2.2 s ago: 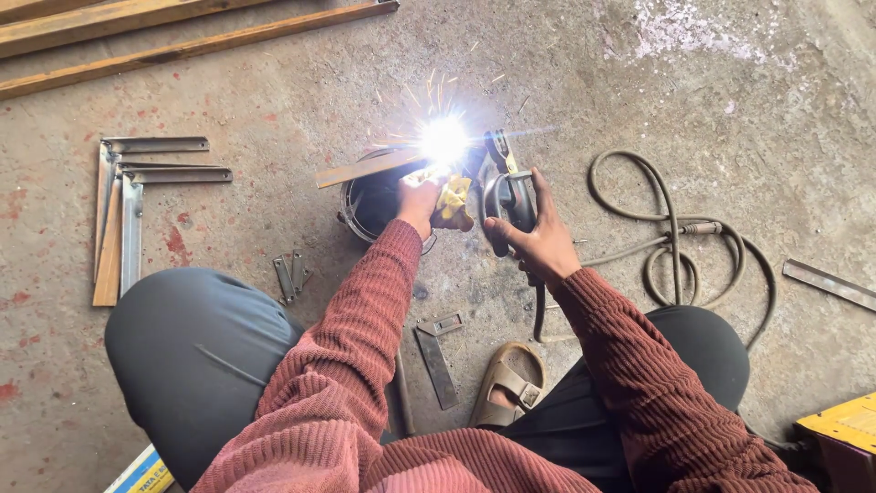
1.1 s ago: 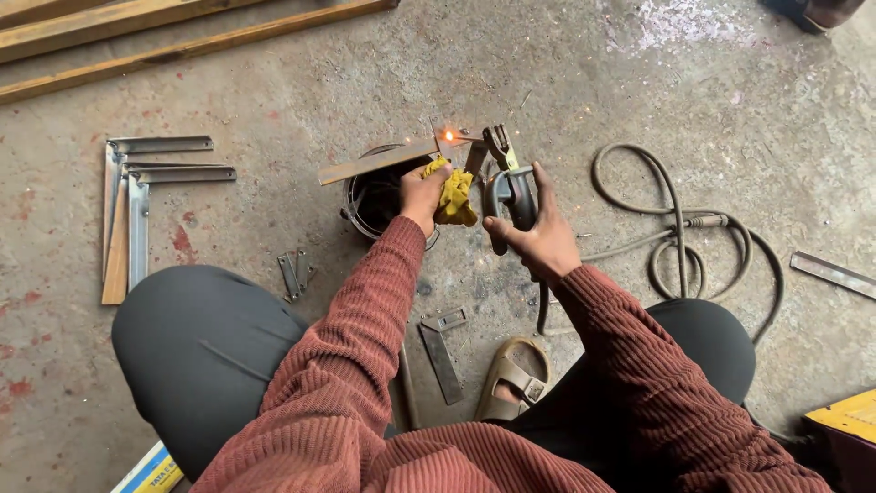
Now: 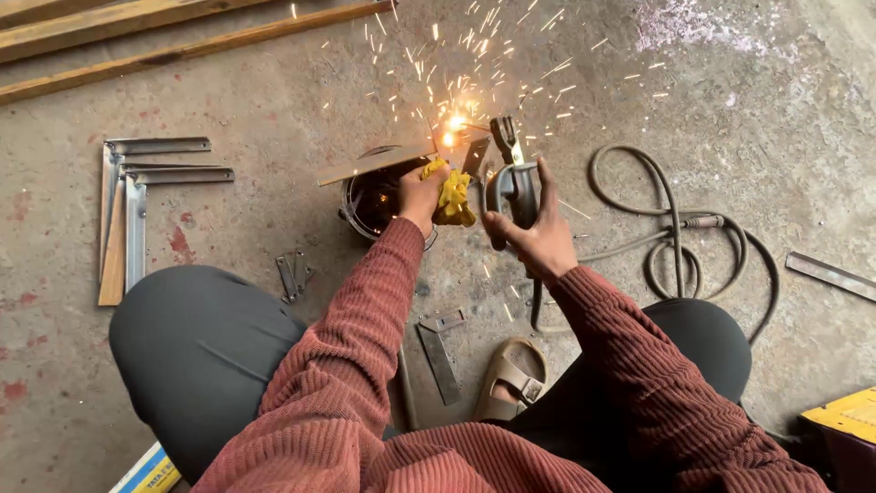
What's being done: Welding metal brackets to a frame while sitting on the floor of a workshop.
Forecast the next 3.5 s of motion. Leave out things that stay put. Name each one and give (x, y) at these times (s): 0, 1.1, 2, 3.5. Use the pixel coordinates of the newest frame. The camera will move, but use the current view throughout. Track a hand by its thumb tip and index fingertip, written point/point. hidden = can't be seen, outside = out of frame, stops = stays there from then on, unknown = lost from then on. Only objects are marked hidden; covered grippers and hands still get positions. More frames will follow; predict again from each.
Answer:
welding electrode holder: (517, 185) (508, 188) (591, 270) outside
yellow cloth: (453, 194) (455, 191) (446, 415) (446, 415)
left hand: (441, 171)/(440, 170) (443, 170)/(439, 165) (672, 389)/(651, 369) outside
right hand: (489, 218)/(547, 157) (481, 226)/(536, 162) (582, 255)/(605, 230) unknown

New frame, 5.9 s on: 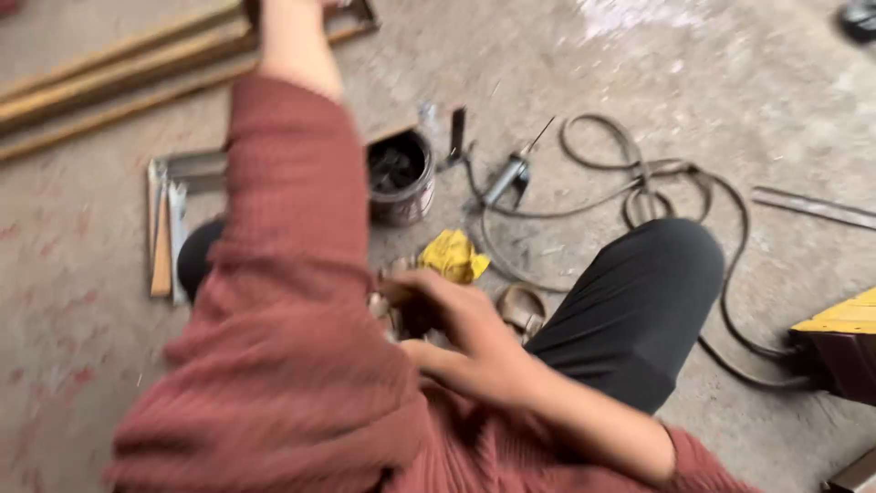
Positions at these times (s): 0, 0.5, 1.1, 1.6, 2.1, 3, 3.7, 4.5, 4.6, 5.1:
welding electrode holder: (508, 178) (508, 178) (508, 178) (482, 174) (457, 94) (323, 116) (313, 222) (387, 196) (380, 206) (339, 204)
yellow cloth: (453, 256) (453, 256) (453, 256) (453, 256) (453, 256) (280, 198) (281, 240) (281, 265) (275, 242) (301, 222)
small flat metal tab: hidden hidden hidden hidden hidden hidden hidden (297, 222) (306, 192) (358, 165)
right hand: (394, 345)/(390, 309) (427, 423)/(447, 400) (470, 188)/(472, 189) (488, 203)/(498, 199) (518, 128)/(548, 112) (459, 202)/(465, 157) (456, 189)/(463, 147) (490, 179)/(508, 144) (487, 179)/(507, 144) (470, 184)/(489, 150)

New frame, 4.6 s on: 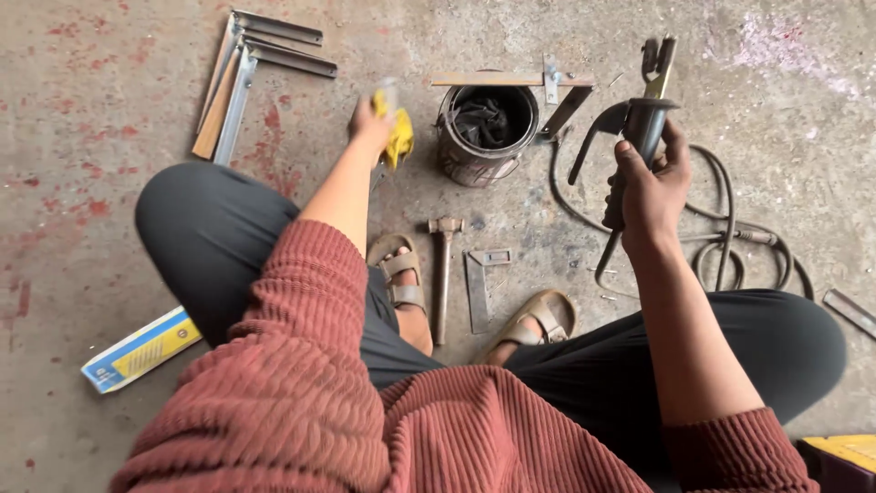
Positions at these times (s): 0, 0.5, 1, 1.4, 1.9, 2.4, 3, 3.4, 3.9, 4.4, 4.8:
welding electrode holder: (642, 130) (612, 128) (594, 124) (588, 123) (548, 140) (534, 143) (527, 144) stops
yellow cloth: (396, 134) (453, 129) (465, 131) (465, 135) stops
small flat metal tab: (387, 95) (457, 82) (456, 82) (458, 84) stops
left hand: (390, 116)/(379, 102) (450, 117)/(450, 102) (460, 105)/(463, 111) (461, 122)/(442, 121) stops
right hand: (621, 148)/(658, 116) (595, 147)/(630, 115) (580, 145)/(609, 112) (581, 143)/(597, 115) (554, 150)/(568, 118) (539, 151)/(550, 121) (531, 152)/(545, 124) (530, 151)/(545, 123) (528, 153)/(543, 124) stops

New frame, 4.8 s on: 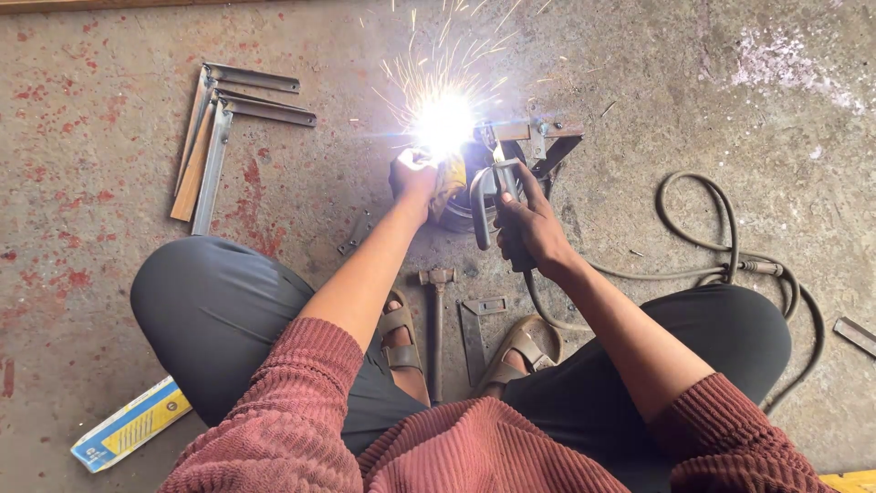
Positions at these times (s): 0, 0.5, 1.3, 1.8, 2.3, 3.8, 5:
welding electrode holder: (502, 185) (509, 175) (512, 174) (514, 172) (518, 169) (433, 189) (428, 188)
yellow cloth: (449, 179) (447, 176) (445, 174) (443, 174) (433, 190) (351, 253) (351, 253)
left hand: (440, 159)/(429, 157) (444, 159)/(431, 155) (444, 157)/(434, 159) (439, 153)/(432, 158) (412, 170)/(411, 178) (466, 213)/(436, 203) (454, 208)/(437, 217)
right hand: (503, 197)/(516, 162) (504, 194)/(528, 146) (508, 192)/(531, 148) (510, 191)/(533, 147) (514, 184)/(536, 144) (454, 250)/(456, 179) (443, 237)/(450, 188)

